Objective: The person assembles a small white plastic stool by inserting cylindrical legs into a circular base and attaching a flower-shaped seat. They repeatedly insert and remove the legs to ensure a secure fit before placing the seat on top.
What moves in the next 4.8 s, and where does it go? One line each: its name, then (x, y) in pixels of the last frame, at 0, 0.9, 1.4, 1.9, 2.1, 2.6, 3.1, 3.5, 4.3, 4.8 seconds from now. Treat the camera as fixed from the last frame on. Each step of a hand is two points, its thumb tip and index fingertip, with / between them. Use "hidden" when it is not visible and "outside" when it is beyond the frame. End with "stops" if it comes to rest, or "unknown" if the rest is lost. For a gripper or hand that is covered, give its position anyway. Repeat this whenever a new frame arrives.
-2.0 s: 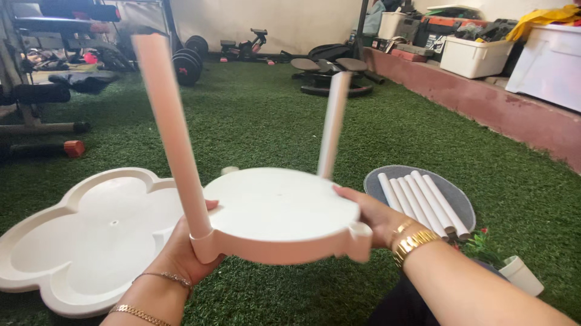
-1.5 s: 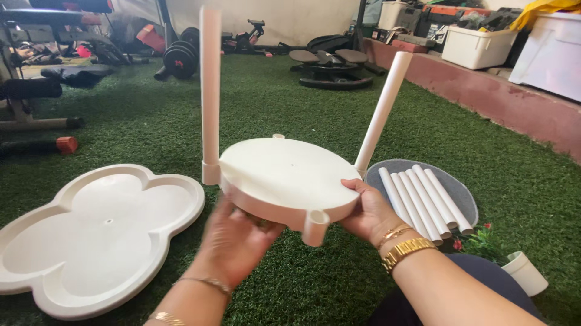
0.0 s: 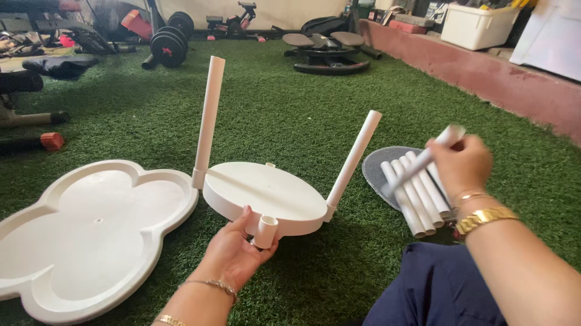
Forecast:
round white plastic base: (265, 197) (264, 209) (264, 210) (270, 209) stops
white plastic tube leg: (209, 115) (238, 105) (230, 109) (223, 111) (224, 109) (227, 112) (223, 111) (239, 109) (250, 104) (241, 106)
white plastic tube leg: (422, 161) (319, 162) (305, 144) (308, 140) (309, 147) (312, 144) (306, 149) (317, 145) (321, 146) (317, 152)
left hand: (244, 208)/(253, 210) (238, 195)/(254, 206) (242, 196)/(259, 210) (260, 208)/(269, 209) (262, 211)/(268, 209) (264, 210)/(271, 213) (262, 206)/(274, 209) (261, 198)/(267, 207) (266, 204)/(247, 206) (266, 212)/(251, 214)
right hand: (432, 143)/(443, 147) (350, 100)/(358, 116) (316, 77)/(317, 94) (305, 71)/(317, 89) (311, 90)/(314, 100) (314, 75)/(319, 89) (325, 77)/(317, 86) (337, 71)/(335, 86) (365, 67)/(369, 76) (352, 67)/(351, 96)

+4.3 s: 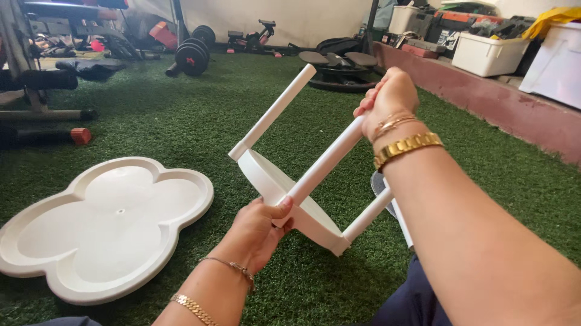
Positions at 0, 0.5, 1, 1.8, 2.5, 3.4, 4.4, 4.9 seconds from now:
round white plastic base: (290, 201) (286, 203) (282, 202) (280, 204) (254, 203) (277, 175) (276, 206) (266, 198)
white plastic tube leg: (278, 106) (270, 107) (257, 106) (253, 111) (240, 110) (190, 86) (255, 134) (267, 135)
white plastic tube leg: (338, 149) (334, 154) (323, 154) (316, 149) (215, 105) (255, 103) (207, 148) (214, 121)
white plastic tube leg: hidden hidden hidden hidden (400, 212) (400, 212) (402, 209) (398, 196)
left hand: (287, 196)/(266, 200) (286, 204)/(268, 208) (280, 203)/(285, 207) (269, 205)/(253, 212) (190, 201)/(197, 194) (260, 220)/(266, 214) (274, 222)/(272, 228) (247, 198)/(246, 197)
right hand: (383, 81)/(387, 89) (372, 80)/(370, 105) (353, 87)/(350, 103) (328, 97)/(330, 107) (438, 138)/(431, 142) (349, 172)/(341, 170) (389, 208)/(401, 210) (396, 210)/(401, 215)

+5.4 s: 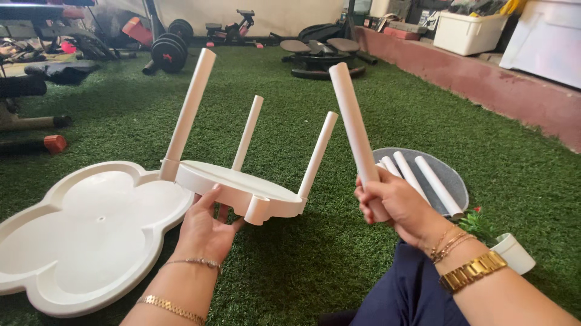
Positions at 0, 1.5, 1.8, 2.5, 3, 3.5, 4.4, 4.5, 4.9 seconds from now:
round white plastic base: (239, 188) (230, 192) (227, 193) (231, 193) (240, 187) (242, 189) stops
white plastic tube leg: (190, 106) (180, 106) (193, 100) (225, 94) (256, 91) (251, 94) (242, 96) stops
white plastic tube leg: (360, 143) (309, 180) (289, 177) (263, 158) (295, 141) (295, 130) (290, 134) stops
left hand: (219, 189)/(209, 179) (222, 200)/(219, 198) (206, 190)/(208, 192) (200, 182)/(208, 182) (221, 167)/(228, 168) (225, 165)/(233, 170) (219, 168)/(227, 170) stops
right hand: (360, 188)/(359, 185) (362, 160)/(354, 161) (333, 169)/(320, 162) (299, 126)/(289, 96) (329, 73)/(335, 92) (340, 63)/(336, 81) (331, 90)/(318, 84) (329, 92)/(321, 94) (321, 95)/(313, 95)

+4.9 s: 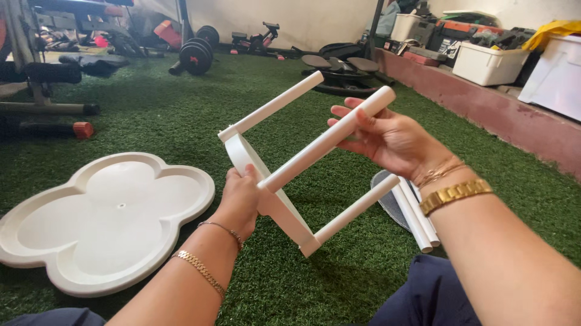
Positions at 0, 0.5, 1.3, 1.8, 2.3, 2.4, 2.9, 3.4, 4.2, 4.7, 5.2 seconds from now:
round white plastic base: (269, 190) (268, 190) (272, 193) (272, 192) (273, 192) (275, 193) (273, 194) (270, 199) (288, 214) (291, 229) (287, 214)
white plastic tube leg: hidden (316, 159) hidden hidden hidden hidden hidden (297, 180) (281, 129) (274, 142) (235, 136)
white plastic tube leg: (278, 101) (278, 100) (285, 103) (279, 101) (278, 102) (279, 104) (276, 103) (278, 105) (220, 148) (223, 189) (239, 209)
white plastic tube leg: (329, 139) (328, 138) (334, 143) (331, 139) (331, 136) (330, 140) (325, 145) (319, 144) (326, 195) (344, 237) (355, 193)
left hand: (247, 165)/(251, 171) (249, 164)/(248, 173) (252, 164)/(248, 176) (250, 166)/(246, 180) (249, 168)/(244, 182) (250, 169)/(245, 184) (247, 173)/(242, 186) (238, 173)/(239, 184) (251, 225)/(228, 233) (240, 218)/(228, 202) (256, 233)/(241, 222)
right hand: (358, 106)/(347, 106) (351, 106)/(347, 114) (354, 118)/(343, 118) (341, 117)/(341, 125) (333, 119)/(334, 127) (330, 121)/(330, 128) (331, 139)/(325, 130) (315, 144)/(316, 138) (325, 213)/(313, 196) (331, 253)/(331, 243) (345, 208)/(342, 199)

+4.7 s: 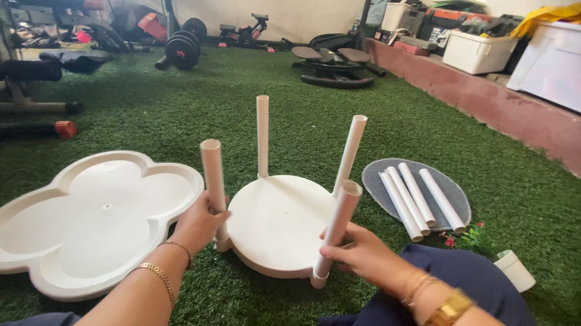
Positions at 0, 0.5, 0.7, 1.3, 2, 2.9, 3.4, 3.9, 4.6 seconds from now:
round white plastic base: (281, 224) (276, 209) (277, 205) (284, 203) (284, 203) (316, 197) (326, 221) (327, 224) (320, 225)
white flower-shaped seat: (101, 216) (101, 216) (101, 216) (101, 213) (72, 112) (116, 112) (149, 148) (171, 158) (169, 173)
white plastic tube leg: (262, 136) (222, 131) (222, 133) (229, 136) (229, 136) (263, 149) (247, 213) (249, 213) (242, 216)
white plastic tube leg: (215, 186) (232, 205) (241, 200) (243, 210) (243, 210) (230, 193) (245, 264) (250, 271) (249, 275)
white plastic tube leg: (337, 229) (348, 185) (361, 180) (353, 180) (373, 168) (286, 125) (250, 141) (247, 154) (255, 162)
left hand: (233, 214)/(220, 199) (249, 228)/(234, 218) (262, 228)/(247, 216) (153, 280)/(137, 237) (11, 64)/(7, 76) (45, 67)/(44, 72) (102, 86)/(98, 95) (143, 102)/(140, 110) (157, 115)/(153, 118)
right hand: (325, 246)/(325, 235) (338, 200)/(335, 192) (351, 194)/(353, 183) (336, 209)/(342, 202) (356, 202)/(367, 197) (315, 167)/(307, 162) (288, 163)/(286, 154) (285, 173)/(283, 161) (272, 185)/(286, 185)

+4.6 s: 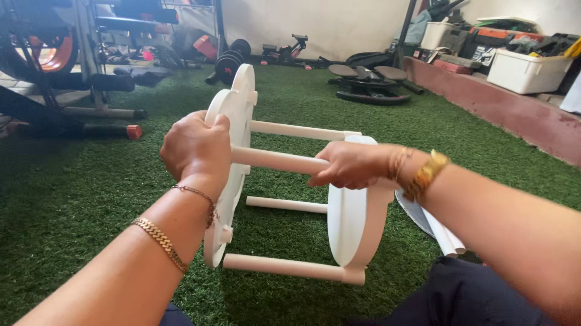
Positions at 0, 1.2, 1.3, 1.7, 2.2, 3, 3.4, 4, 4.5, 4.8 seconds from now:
round white plastic base: (358, 210) (362, 203) (360, 187) (355, 179) (370, 172) (375, 162) (378, 167) (362, 177) (350, 173) (350, 173)
white flower-shaped seat: (229, 165) (242, 159) (241, 152) (240, 153) (252, 124) (254, 127) (252, 129) (244, 147) (244, 157) (243, 158)
white plastic tube leg: (286, 205) (285, 199) (279, 190) (286, 191) (313, 186) (316, 184) (320, 187) (293, 191) (286, 189) (284, 189)
white plastic tube leg: (283, 267) (287, 258) (287, 249) (293, 246) (297, 242) (308, 252) (308, 249) (305, 254) stops
white plastic tube leg: (295, 163) (314, 164) (314, 165) (312, 149) (307, 141) (303, 141) (306, 140) (317, 153) stops
left hand: (219, 119)/(214, 122) (240, 148)/(249, 137) (241, 149)/(250, 135) (239, 137)/(216, 106) (364, 143)/(336, 151) (367, 142)/(346, 141) (365, 133)/(354, 122) (248, 105)/(246, 114) (252, 94)/(248, 115) (252, 91)/(250, 112)
right hand: (310, 184)/(321, 185) (285, 159)/(295, 163) (286, 157)/(296, 161) (348, 176)/(376, 133) (382, 157)/(372, 157) (379, 147)/(373, 156) (380, 148)/(377, 154) (273, 164)/(283, 157) (280, 156)/(289, 157) (278, 155)/(288, 152)

